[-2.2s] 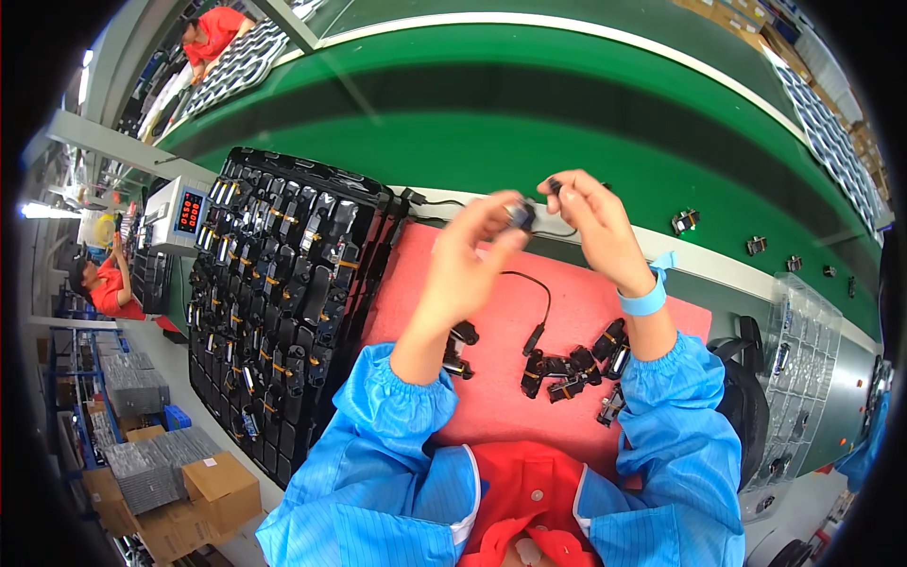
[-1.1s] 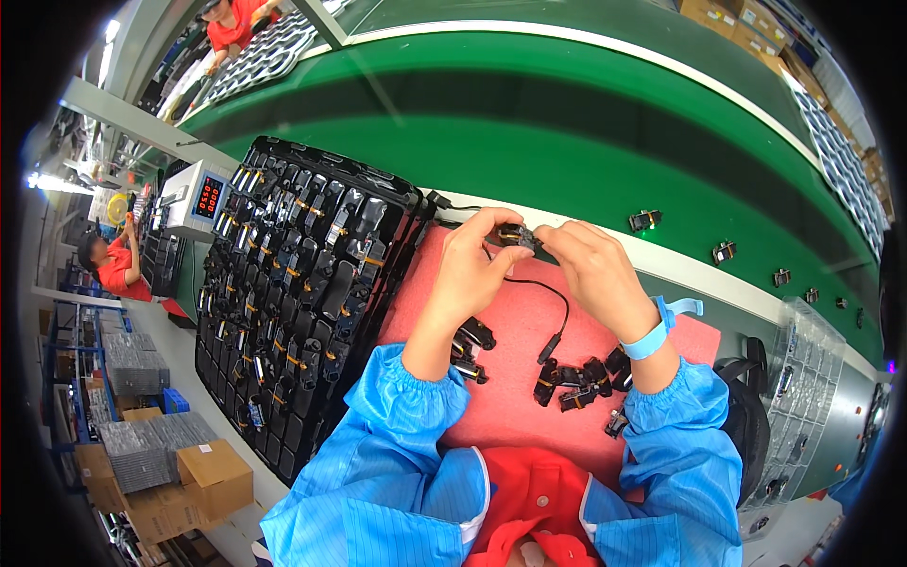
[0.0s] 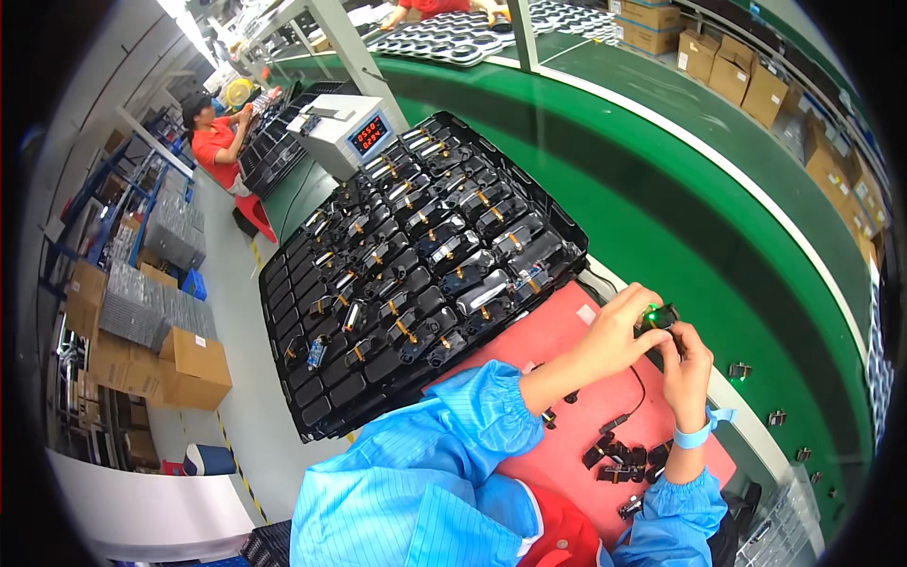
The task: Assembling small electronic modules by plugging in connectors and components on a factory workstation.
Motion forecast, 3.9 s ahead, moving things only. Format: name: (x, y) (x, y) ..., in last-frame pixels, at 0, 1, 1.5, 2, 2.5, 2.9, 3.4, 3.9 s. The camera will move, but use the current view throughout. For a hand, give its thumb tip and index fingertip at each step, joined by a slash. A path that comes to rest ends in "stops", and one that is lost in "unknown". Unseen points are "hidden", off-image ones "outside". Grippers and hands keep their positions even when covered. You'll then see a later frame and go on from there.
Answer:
black test cable with plug: (677, 340) (693, 355) (697, 355) (726, 337) (645, 352) (641, 350) (636, 356) (635, 343)
small black electronic module: (658, 319) (693, 349) (694, 351) (727, 316) (782, 381) stops
small black electronic module: (571, 395) (571, 395) (571, 395) (574, 390) (633, 341) (629, 339) (624, 348) (637, 325)
left hand: (665, 335)/(657, 306) (650, 351)/(670, 336) (650, 351)/(672, 335) (556, 394)/(565, 356) (617, 371)/(627, 313) (620, 356)/(622, 323) (617, 361)/(623, 336) (622, 324)/(627, 303)
right hand: (663, 337)/(668, 332) (669, 357)/(672, 350) (673, 359)/(677, 353) (709, 321)/(718, 315) (639, 355)/(637, 340) (643, 352)/(642, 337) (634, 359)/(638, 342) (636, 350)/(637, 339)

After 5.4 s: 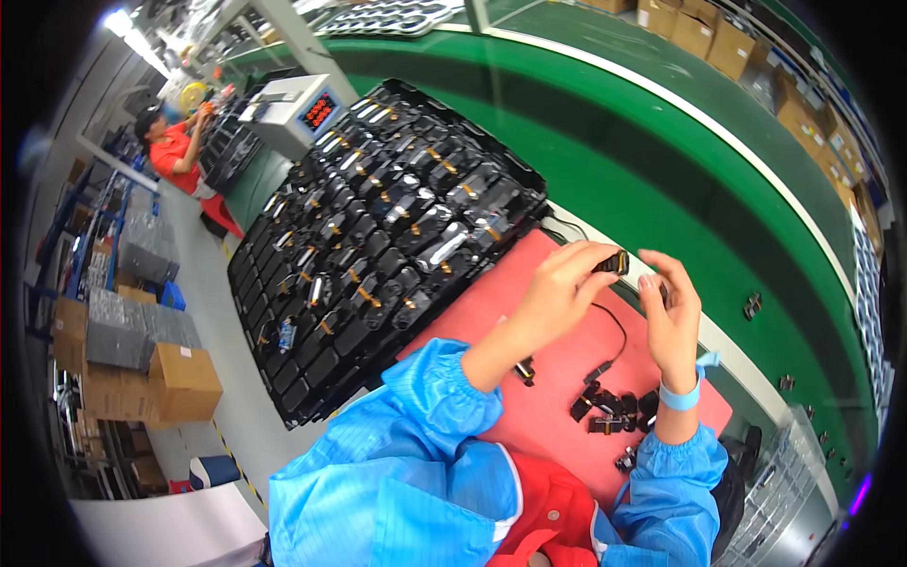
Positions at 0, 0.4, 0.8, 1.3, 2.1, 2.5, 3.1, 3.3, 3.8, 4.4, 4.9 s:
black test cable with plug: (663, 291) (663, 312) (664, 312) (656, 308) (617, 292) (612, 293) (622, 299) (628, 299) (627, 298) (625, 300) (635, 286)
small black electronic module: (612, 264) (639, 308) (639, 308) (639, 282) (716, 264) stops
small black electronic module: hidden hidden hidden hidden (613, 275) (613, 279) (600, 282) (595, 287) (596, 281) (607, 287) (635, 301)
left hand: (605, 273)/(608, 248) (613, 309)/(627, 293) (611, 306)/(628, 291) (595, 303)/(592, 271) (583, 299)/(580, 250) (576, 295)/(584, 248) (598, 298)/(592, 262) (605, 301)/(600, 263) (604, 298)/(598, 258) (606, 299)/(597, 263) (524, 272)/(547, 269)
right hand: (641, 282)/(642, 266) (633, 314)/(638, 305) (629, 316)/(636, 308) (625, 316)/(639, 305) (611, 298)/(607, 281) (609, 300)/(606, 282) (610, 300)/(611, 289) (613, 301)/(616, 291) (612, 297)/(615, 287) (611, 299)/(614, 289) (616, 284)/(621, 276)

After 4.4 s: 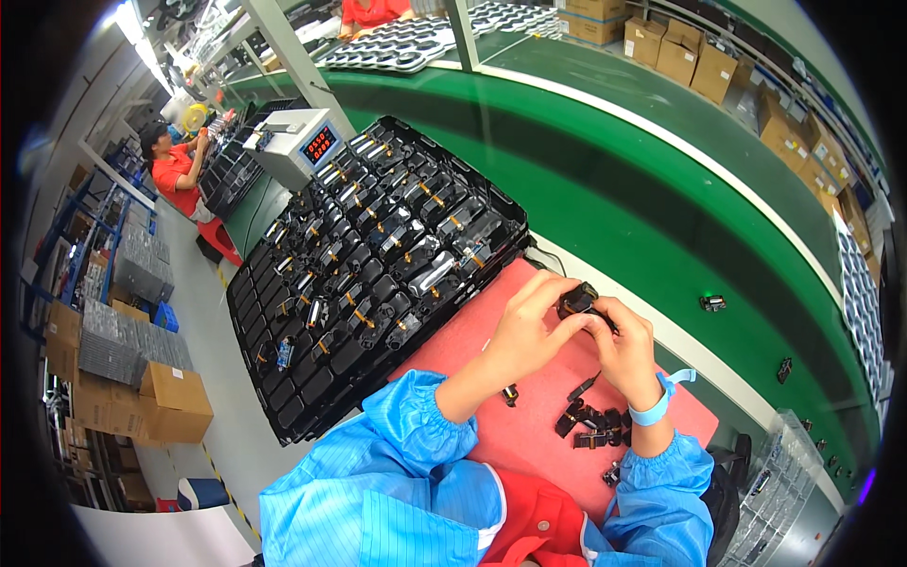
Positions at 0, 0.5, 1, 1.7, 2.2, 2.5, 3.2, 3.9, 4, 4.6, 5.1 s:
black test cable with plug: (604, 318) (612, 304) (612, 306) (643, 304) (645, 307) (685, 297) (601, 311) (587, 316) (587, 312) (612, 320) (617, 331)
small black electronic module: (577, 299) (602, 310) (597, 318) (636, 287) (633, 287) (676, 268) (694, 277) stops
small black electronic module: (510, 394) (510, 394) (510, 394) (510, 394) (510, 394) (513, 383) (577, 299) (580, 301) (577, 296) (624, 293) (618, 309)
left hand: (584, 317)/(575, 284) (505, 291)/(527, 290) (598, 299)/(587, 264) (602, 304)/(619, 288) (601, 309)/(619, 288) (520, 397)/(509, 355) (573, 326)/(570, 275) (561, 322)/(578, 269) (565, 317)/(579, 263) (564, 248)/(571, 248) (585, 246)/(573, 235)
right hand: (590, 317)/(593, 308) (594, 303)/(598, 295) (593, 296)/(597, 289) (622, 308)/(626, 301) (620, 313)/(627, 305) (665, 281)/(672, 274) (592, 315)/(590, 301) (586, 319)/(583, 308) (585, 317)/(584, 305) (574, 325)/(606, 291) (595, 313)/(604, 299)

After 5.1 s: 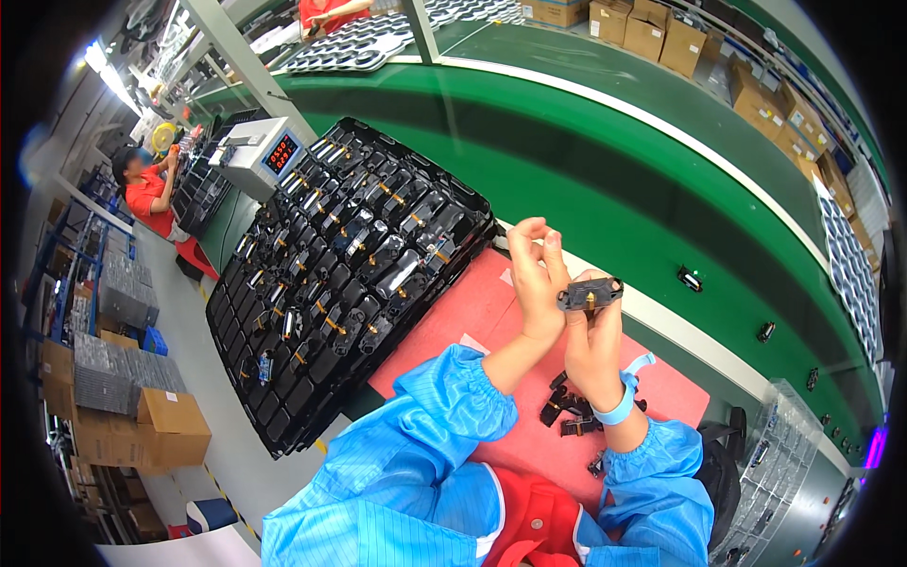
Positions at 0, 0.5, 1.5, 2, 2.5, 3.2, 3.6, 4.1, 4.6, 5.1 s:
black test cable with plug: (591, 316) (602, 282) (595, 288) (626, 283) (626, 293) (654, 264) (627, 262) (575, 292) (565, 295) (584, 300)
small black electronic module: (590, 295) (590, 261) (562, 268) (598, 281) (603, 293) (624, 240) (650, 259) stops
small black electronic module: (553, 408) (553, 408) (553, 408) (553, 408) (553, 408) (553, 408) (547, 352) (534, 271) (545, 284) (556, 282)
left hand: (551, 232)/(539, 222) (583, 280)/(578, 250) (582, 283)/(569, 254) (581, 296)/(588, 273) (578, 303)/(591, 283) (613, 245)/(602, 214) (559, 416)/(574, 396) (534, 286)/(533, 270) (546, 295)/(541, 268) (546, 291)/(540, 256)
right hand: (567, 300)/(575, 285) (591, 285)/(588, 288) (583, 289)/(584, 284) (602, 287)/(602, 278) (598, 301)/(602, 294) (667, 253)/(646, 245) (630, 259)/(610, 247) (573, 295)/(564, 284) (565, 297)/(560, 291) (576, 290)/(567, 291)

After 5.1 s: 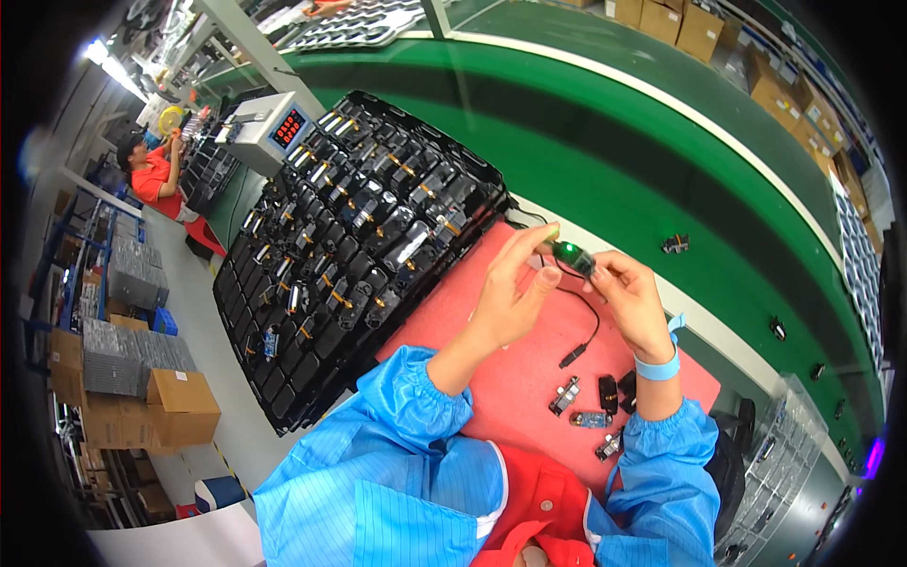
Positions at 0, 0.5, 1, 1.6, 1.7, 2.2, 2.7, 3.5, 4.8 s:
black test cable with plug: (601, 278) (598, 283) (595, 274) (627, 287) (628, 288) (635, 281) (675, 252) (591, 268) (627, 277)
small black electronic module: (572, 258) (565, 262) (556, 251) (594, 291) (594, 293) (598, 281) (645, 275) (716, 267) (716, 267)
small black electronic module: (608, 394) (608, 394) (608, 394) (608, 394) (608, 394) (608, 394) (608, 394) (567, 252) (594, 278)
left hand: (562, 267)/(556, 230) (580, 267)/(562, 247) (567, 263)/(556, 245) (580, 300)/(587, 278) (582, 300)/(589, 278) (588, 298)/(593, 265) (642, 236)/(632, 216) (562, 264)/(567, 247) (592, 295)/(600, 263)
right hand: (593, 267)/(584, 268) (584, 285)/(587, 274) (586, 272)/(590, 259) (598, 298)/(601, 289) (599, 297)/(602, 289) (607, 294)/(610, 281) (690, 245)/(669, 236) (588, 274)/(582, 260) (607, 273)/(604, 266)

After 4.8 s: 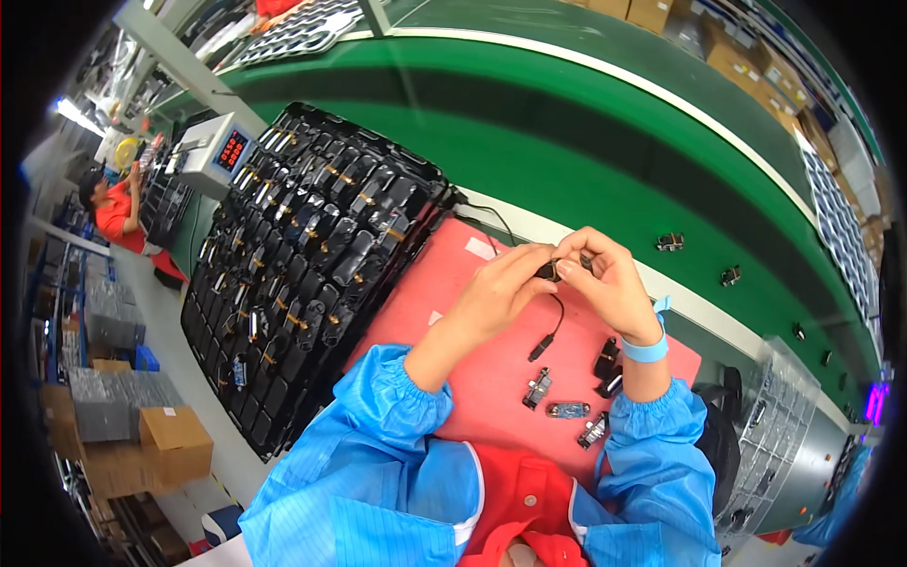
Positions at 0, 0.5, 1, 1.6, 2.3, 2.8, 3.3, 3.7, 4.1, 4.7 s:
black test cable with plug: (585, 262) (596, 275) (608, 275) (614, 273) (614, 221) (551, 259) (548, 260) (566, 258) (564, 265) (591, 266)
small black electronic module: (548, 268) (555, 282) (554, 271) (562, 265) (640, 197) stops
small black electronic module: (607, 357) (607, 357) (607, 357) (607, 357) (601, 367) (522, 250) (526, 250) (535, 246) (523, 252) (552, 272)
left hand: (552, 284)/(556, 250) (554, 299)/(556, 262) (553, 293)/(550, 247) (560, 282)/(557, 246) (599, 380)/(621, 347) (519, 256)/(514, 225) (525, 259)/(528, 234) (531, 256)/(521, 238) (534, 260)/(519, 233) (537, 283)/(552, 253)
right hand: (563, 261)/(559, 253) (561, 284)/(565, 274) (570, 282)/(572, 273) (575, 278)/(573, 269) (619, 211)/(603, 206) (548, 262)/(540, 249) (546, 264)/(541, 258) (553, 267)/(550, 265) (548, 267)/(553, 256) (564, 270)/(565, 260)

